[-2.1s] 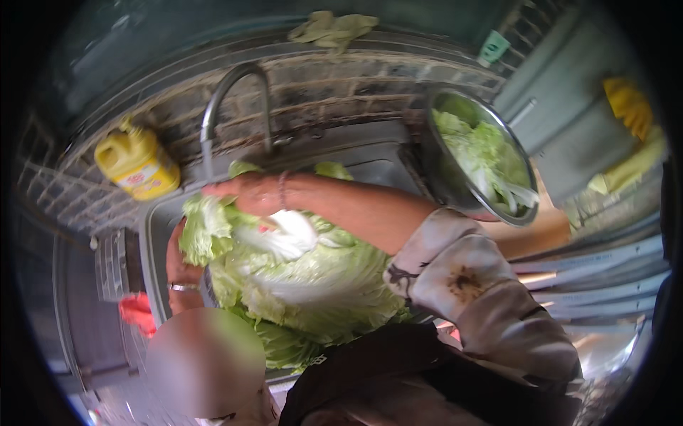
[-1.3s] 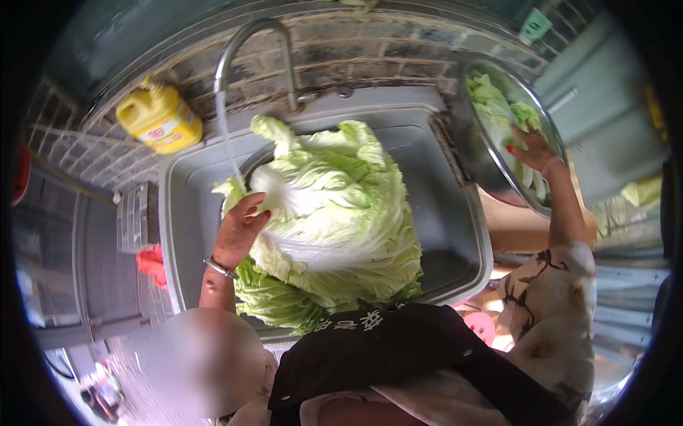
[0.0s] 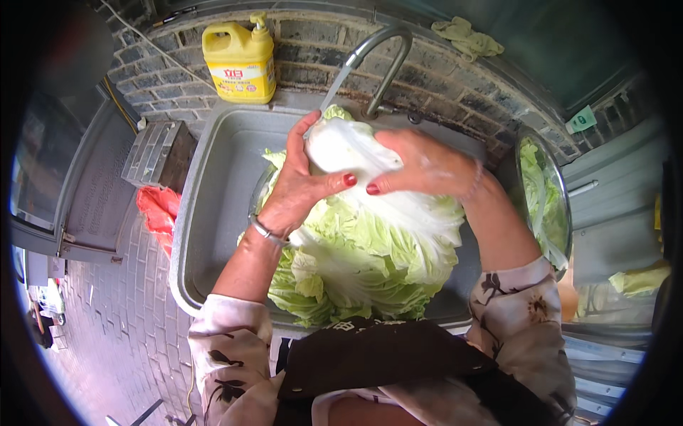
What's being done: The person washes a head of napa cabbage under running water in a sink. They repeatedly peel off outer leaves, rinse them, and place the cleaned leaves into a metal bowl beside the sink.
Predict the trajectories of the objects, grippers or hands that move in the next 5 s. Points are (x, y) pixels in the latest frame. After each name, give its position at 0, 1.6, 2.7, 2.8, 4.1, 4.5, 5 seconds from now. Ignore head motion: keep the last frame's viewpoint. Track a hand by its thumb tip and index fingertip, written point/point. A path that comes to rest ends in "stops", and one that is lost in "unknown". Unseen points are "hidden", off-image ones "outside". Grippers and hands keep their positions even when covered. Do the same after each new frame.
napa cabbage leaf: (382, 194) (372, 180) (332, 153) (322, 149) (379, 180) (382, 178) (359, 185)
left hand: (356, 173)/(319, 117) (295, 116)/(306, 121) (288, 114)/(296, 108) (280, 110)/(289, 106) (330, 171)/(327, 146) (331, 140)/(301, 133) (273, 134)/(277, 123)
right hand: (371, 188)/(376, 162) (335, 145)/(335, 132) (306, 114)/(305, 106) (309, 112)/(310, 109) (407, 182)/(394, 154) (427, 182)/(397, 166) (397, 181)/(387, 182)

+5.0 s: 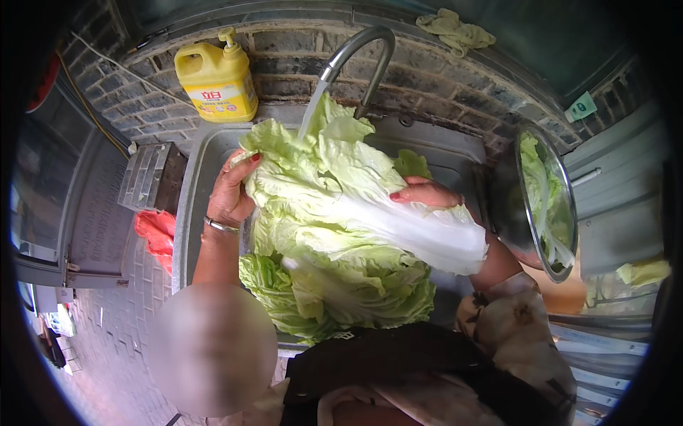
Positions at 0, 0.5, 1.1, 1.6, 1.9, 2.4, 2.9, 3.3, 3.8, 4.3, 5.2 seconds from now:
napa cabbage leaf: (352, 199) (298, 194) (289, 141) (293, 133) (304, 125) (287, 131) (287, 140) (296, 137) (338, 169) (397, 148) (536, 188)
left hand: (257, 158)/(261, 145) (178, 178)/(192, 158) (200, 161)/(203, 149) (309, 165)/(311, 163) (342, 191)/(345, 180) (324, 175)/(324, 169) (322, 196)/(316, 185) (314, 182)/(319, 181) (239, 154)/(287, 153) (263, 153)/(291, 145) (320, 243)/(307, 203)
right hand: (391, 195)/(382, 194) (332, 178)/(324, 180) (315, 149)/(296, 116) (307, 127)/(293, 97) (314, 115)/(304, 83) (300, 123)/(289, 108) (299, 130)/(280, 136) (309, 118)/(286, 127) (392, 170)/(343, 141) (435, 151)/(396, 127) (532, 197)/(535, 182)

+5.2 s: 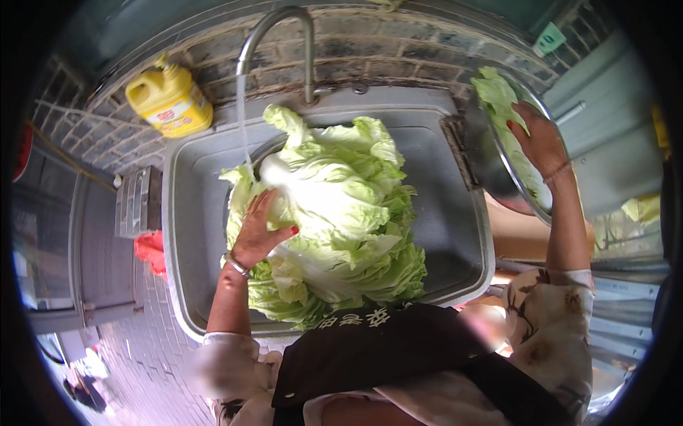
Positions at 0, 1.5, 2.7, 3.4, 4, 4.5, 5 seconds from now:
napa cabbage leaf: (326, 197) (288, 183) (194, 171) (277, 163) (306, 159) (302, 168) (271, 178)
left hand: (292, 227)/(273, 192) (234, 144)/(247, 138) (174, 188)/(177, 172) (262, 167)/(245, 136) (247, 153)/(213, 134) (247, 159)/(248, 149) (221, 181)/(222, 174)
right hand: (505, 136)/(506, 119) (292, 180)/(272, 140) (264, 157)/(260, 143) (326, 134)/(300, 146) (327, 161)/(311, 152) (346, 153)/(331, 148) (305, 155)/(293, 157)

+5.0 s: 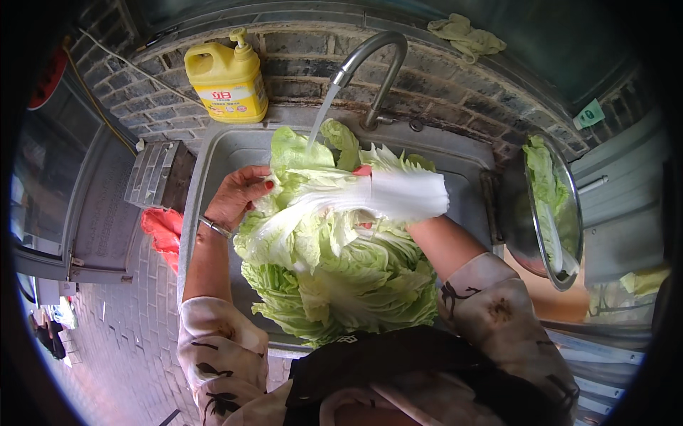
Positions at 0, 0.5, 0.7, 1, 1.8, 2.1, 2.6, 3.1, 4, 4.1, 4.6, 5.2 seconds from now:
napa cabbage leaf: (333, 196) (302, 166) (305, 157) (308, 161) (558, 161) (536, 189) (533, 187) (552, 199) stops
napa cabbage leaf: (341, 233) (341, 233) (341, 233) (341, 233) (341, 233) (341, 233) (341, 233) (361, 239) (354, 209) (354, 206) (346, 190) (288, 158)
left hand: (266, 180)/(268, 173) (220, 151)/(224, 152) (223, 148)/(224, 142) (230, 155)/(232, 148) (272, 222)/(278, 194) (279, 232)/(295, 210) (281, 242)/(297, 204) (311, 242)/(332, 206) (289, 139)/(300, 145) (290, 141)/(304, 144) (283, 152)/(292, 150) (250, 142)/(266, 134)
right hand: (367, 181)/(354, 180) (311, 153)/(301, 150) (310, 166)/(288, 160) (329, 122)/(294, 119) (571, 169)/(565, 135) (551, 221)/(552, 196) (568, 220)/(568, 196) (471, 212)/(468, 184) (344, 209)/(347, 176) (339, 200)/(345, 169) (321, 160)/(327, 158) (330, 158)/(324, 125)

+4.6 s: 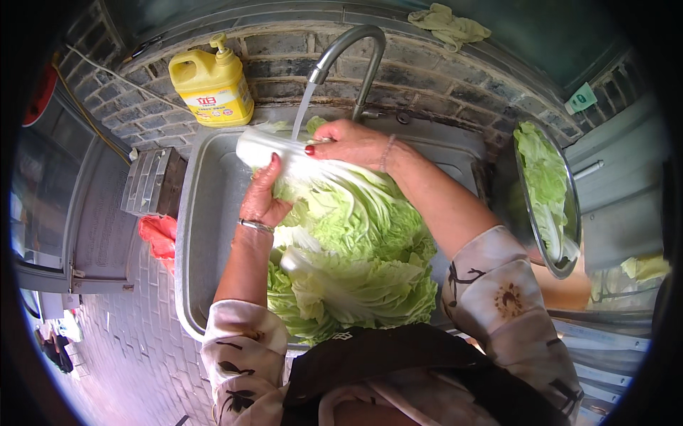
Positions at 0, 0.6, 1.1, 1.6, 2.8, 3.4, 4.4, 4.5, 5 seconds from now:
napa cabbage leaf: (336, 186) (278, 157) (250, 131) (360, 192) (319, 205) (292, 196) (325, 180) (333, 172) (352, 163)
left hand: (269, 152)/(279, 150) (236, 144)/(252, 136) (270, 140)/(262, 126) (336, 209)/(353, 175) (244, 163)/(249, 157) (207, 202)/(209, 164) (241, 164)/(250, 152) (260, 154)/(268, 144) (280, 145)/(284, 132)
right hand: (307, 157)/(313, 155) (317, 155)/(309, 123) (316, 114)/(299, 139) (378, 162)/(361, 166) (342, 159)/(317, 180) (310, 170)/(303, 172) (359, 156)/(361, 154) (378, 149)/(377, 146) (380, 153)/(381, 139)

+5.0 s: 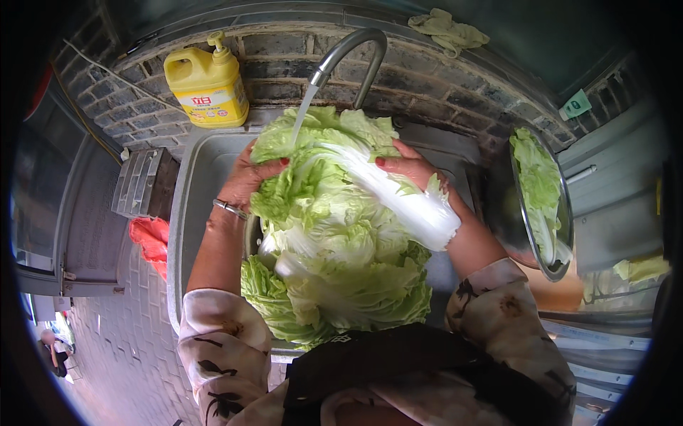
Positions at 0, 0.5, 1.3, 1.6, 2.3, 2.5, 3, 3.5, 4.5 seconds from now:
napa cabbage leaf: (347, 168) (272, 156) (257, 137) (275, 134) (572, 147) (526, 185) (541, 188) stops
small napa cabbage leaf: hidden hidden hidden hidden (327, 202) (327, 202) (327, 202) (294, 213) (321, 156)
left hand: (275, 149)/(279, 136) (217, 172)/(241, 168) (317, 199)/(302, 177) (319, 202)/(315, 181) (288, 220)/(279, 186) (286, 220)/(273, 186) (267, 216)/(256, 197) (243, 213)/(241, 201) (309, 176)/(296, 164)
right hand: (376, 159)/(376, 144) (280, 143)/(277, 132) (271, 128)/(261, 127) (273, 131)/(267, 121) (580, 157)/(582, 139) (554, 197)/(562, 183) (444, 207)/(436, 188) (305, 195)/(292, 186) (350, 189)/(351, 145)

